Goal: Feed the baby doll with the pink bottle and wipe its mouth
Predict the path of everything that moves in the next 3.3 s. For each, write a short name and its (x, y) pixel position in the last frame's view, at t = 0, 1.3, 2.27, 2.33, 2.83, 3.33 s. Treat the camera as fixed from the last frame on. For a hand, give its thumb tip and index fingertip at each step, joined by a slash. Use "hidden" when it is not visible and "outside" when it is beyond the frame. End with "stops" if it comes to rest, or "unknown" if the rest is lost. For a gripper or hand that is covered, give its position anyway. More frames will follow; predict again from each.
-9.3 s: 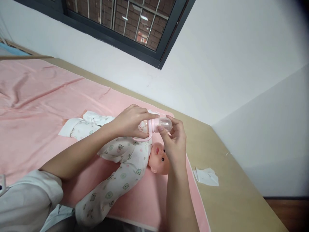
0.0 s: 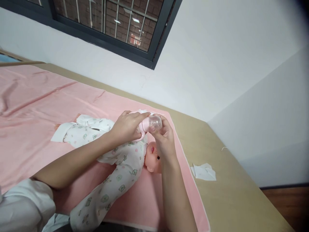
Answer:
pink baby bottle: (143, 126) (120, 107) (114, 110) stops
clear bottle cap: (154, 123) (176, 134) (173, 138) stops
left hand: (141, 128)/(150, 114) (122, 114)/(122, 102) (115, 114)/(109, 105) (114, 115)/(109, 105) (114, 114)/(113, 109) (112, 110)/(106, 98)
right hand: (150, 124)/(153, 116) (172, 133)/(178, 129) (169, 139)/(176, 135) (169, 139)/(176, 135) (169, 139)/(176, 135) (173, 136)/(178, 135)

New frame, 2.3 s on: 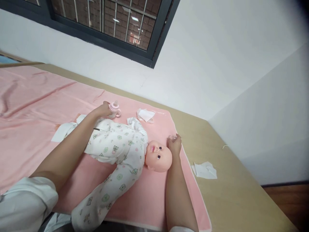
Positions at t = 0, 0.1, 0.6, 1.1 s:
left hand: (115, 114)/(109, 104) (114, 114)/(109, 105) (113, 114)/(113, 109) (112, 110)/(106, 98)

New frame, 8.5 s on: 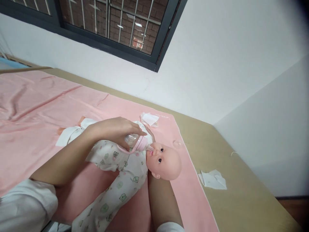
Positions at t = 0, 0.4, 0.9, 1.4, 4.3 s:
pink baby bottle: (137, 142) (137, 143) (137, 143) (137, 142) (113, 99)
baby doll in white pajamas: (123, 157) (123, 157) (123, 157) (122, 157) (123, 148)
left hand: (128, 144)/(146, 137) (127, 146)/(146, 138) (127, 146)/(145, 138) (127, 146)/(145, 138) (119, 105)/(115, 90)
right hand: (155, 171)/(149, 164) (162, 180)/(159, 178) (162, 179)/(161, 179) (162, 179)/(158, 176) (157, 177)/(155, 167)

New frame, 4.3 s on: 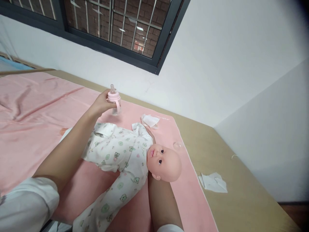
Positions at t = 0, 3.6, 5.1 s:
pink baby bottle: (114, 101) (112, 115) (112, 115)
baby doll in white pajamas: (124, 149) (128, 158) (125, 150)
left hand: (120, 107)/(117, 93) (176, 156)/(176, 156) (154, 124)/(157, 122)
right hand: (157, 178)/(156, 169) (180, 136)/(175, 131) (184, 137)/(179, 133)

